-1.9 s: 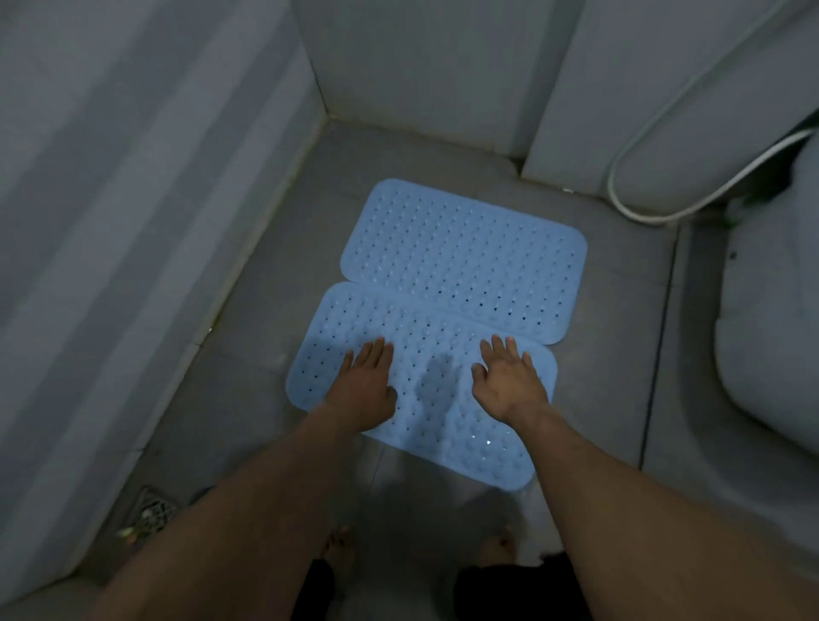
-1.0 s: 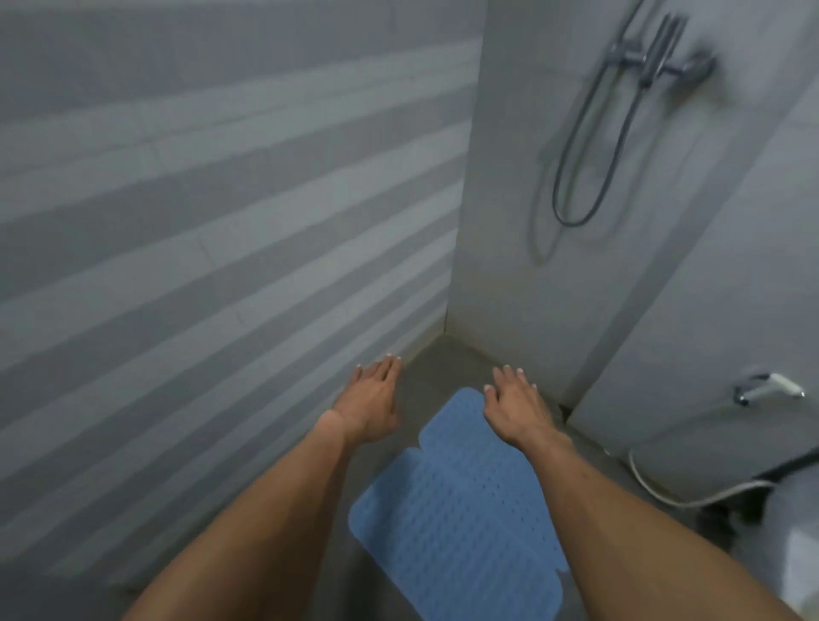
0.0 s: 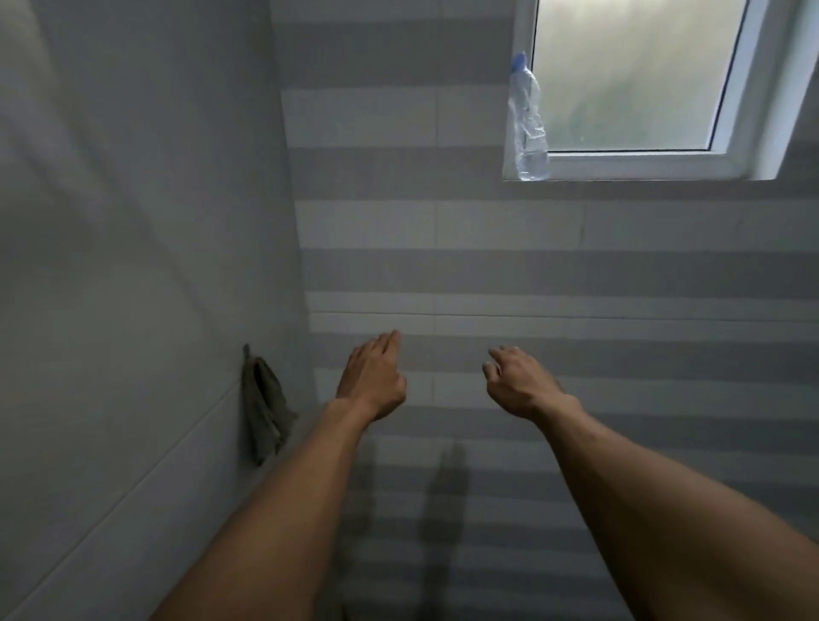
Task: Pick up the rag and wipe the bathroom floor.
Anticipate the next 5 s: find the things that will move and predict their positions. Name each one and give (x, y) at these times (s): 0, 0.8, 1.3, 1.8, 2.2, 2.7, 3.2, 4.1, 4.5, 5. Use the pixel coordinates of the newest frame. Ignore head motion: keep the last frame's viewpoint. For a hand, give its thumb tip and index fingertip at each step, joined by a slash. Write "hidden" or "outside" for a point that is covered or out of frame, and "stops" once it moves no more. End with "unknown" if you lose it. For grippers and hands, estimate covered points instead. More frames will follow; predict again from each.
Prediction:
gray-brown frayed rag: (265, 407) (274, 407) (324, 361) (508, 406) (596, 502) outside outside outside outside outside
left hand: (397, 370)/(393, 327) (247, 366)/(253, 373) (313, 311)/(301, 301) (506, 365)/(504, 367) (584, 461)/(582, 464) (532, 596)/(540, 598) outside outside outside outside
right hand: (489, 363)/(493, 357) (271, 383)/(279, 360) (343, 344)/(343, 344) (538, 403)/(528, 397) (633, 496)/(642, 512) outside outside outside outside outside

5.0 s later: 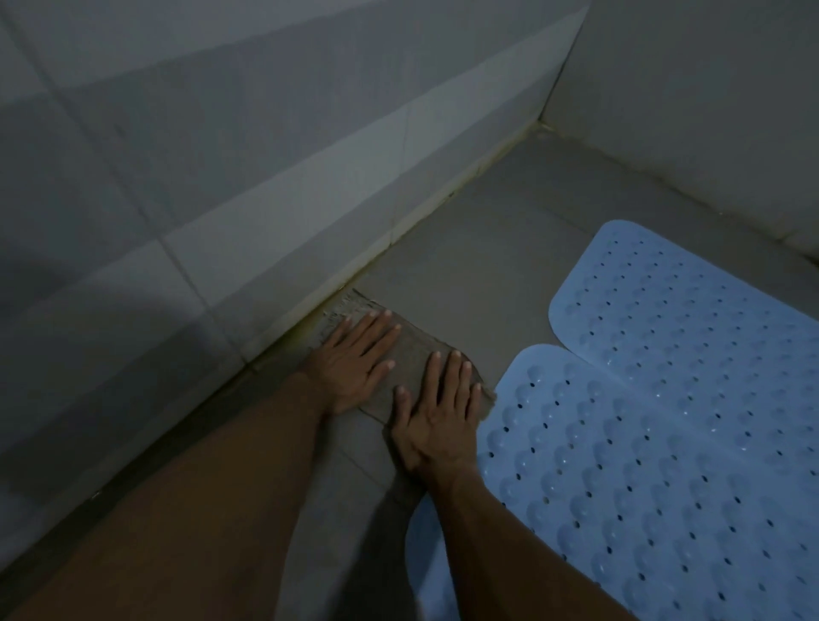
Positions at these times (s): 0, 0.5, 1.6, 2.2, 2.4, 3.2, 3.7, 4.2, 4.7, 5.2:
gray-brown frayed rag: (404, 360) (443, 319) (521, 231) (561, 188) (579, 183) (743, 260) outside outside outside outside
left hand: (391, 359)/(396, 319) (428, 316)/(429, 283) (508, 228)/(510, 204) (554, 180)/(553, 163) (575, 178)/(570, 161) (740, 256)/(729, 235) outside outside stops
right hand: (406, 384)/(442, 351) (444, 338)/(473, 307) (530, 233)/(549, 215) (569, 190)/(586, 179) (589, 186)/(602, 176) (753, 267)/(764, 255) outside outside outside outside

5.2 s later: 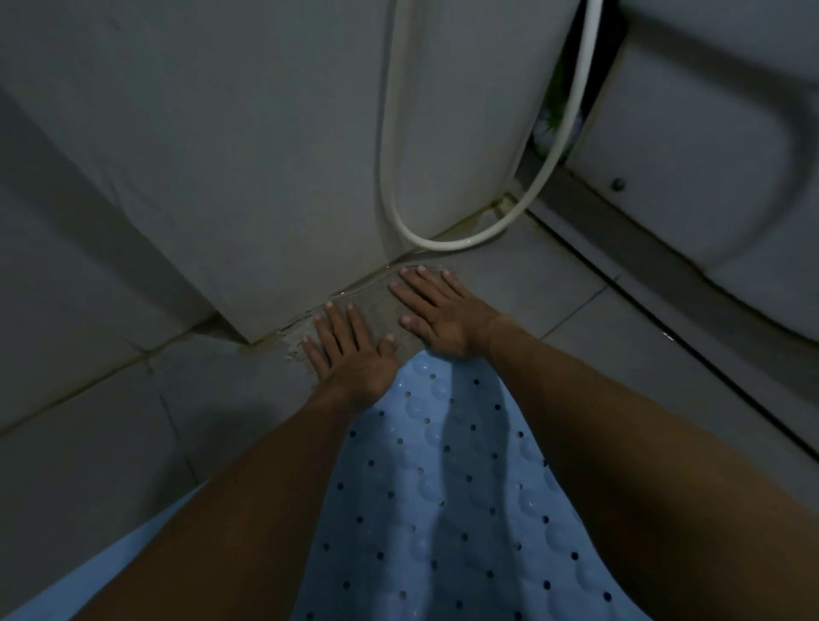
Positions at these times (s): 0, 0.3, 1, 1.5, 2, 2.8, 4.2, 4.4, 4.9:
gray-brown frayed rag: (381, 318) (382, 317) (516, 293) (592, 356) (641, 405) (744, 500) outside outside outside
left hand: (387, 333)/(349, 304) (387, 333)/(347, 305) (518, 301)/(486, 271) (598, 366)/(559, 326) (659, 432)/(613, 382) (761, 536)/(707, 471) outside outside outside
right hand: (405, 314)/(396, 279) (406, 316)/(394, 281) (538, 296)/(531, 262) (622, 365)/(613, 322) (676, 410)/(664, 365) (792, 517)/(769, 456) outside outside outside

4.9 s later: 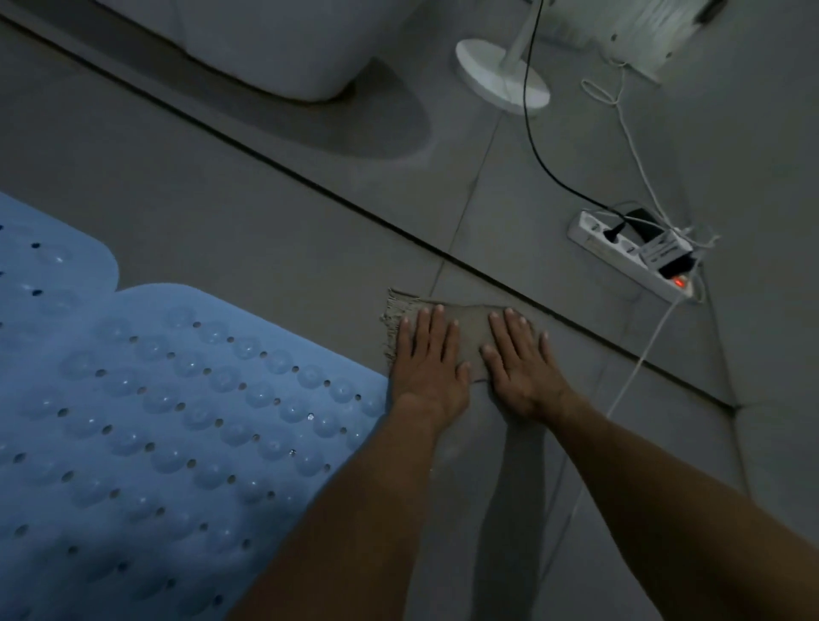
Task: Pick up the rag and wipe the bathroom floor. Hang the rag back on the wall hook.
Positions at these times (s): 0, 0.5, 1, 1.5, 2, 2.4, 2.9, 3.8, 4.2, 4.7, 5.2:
gray-brown frayed rag: (468, 338) (474, 376) (548, 247) hidden hidden hidden hidden hidden hidden hidden hidden
left hand: (466, 357)/(452, 313) (466, 377)/(459, 351) (543, 245)/(498, 236) unknown
right hand: (488, 348)/(495, 314) (490, 370)/(498, 362) (577, 245)/(568, 221) unknown

